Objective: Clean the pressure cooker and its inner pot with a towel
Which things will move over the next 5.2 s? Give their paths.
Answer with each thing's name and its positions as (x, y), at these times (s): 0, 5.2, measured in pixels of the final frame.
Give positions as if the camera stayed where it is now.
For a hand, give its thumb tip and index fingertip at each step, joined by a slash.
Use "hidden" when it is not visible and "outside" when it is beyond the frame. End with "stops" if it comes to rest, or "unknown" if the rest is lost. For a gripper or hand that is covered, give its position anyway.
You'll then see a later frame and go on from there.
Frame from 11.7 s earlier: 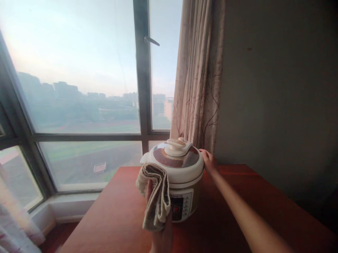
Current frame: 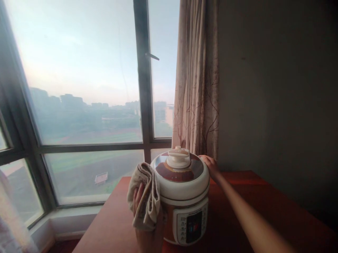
beige towel: (145, 195) (147, 170)
pressure cooker body: (182, 218) (181, 207)
pressure cooker lid: (179, 171) (256, 225)
left hand: (160, 206)/(150, 188) (151, 165)/(152, 162)
right hand: (203, 156)/(197, 158) (241, 203)/(240, 198)

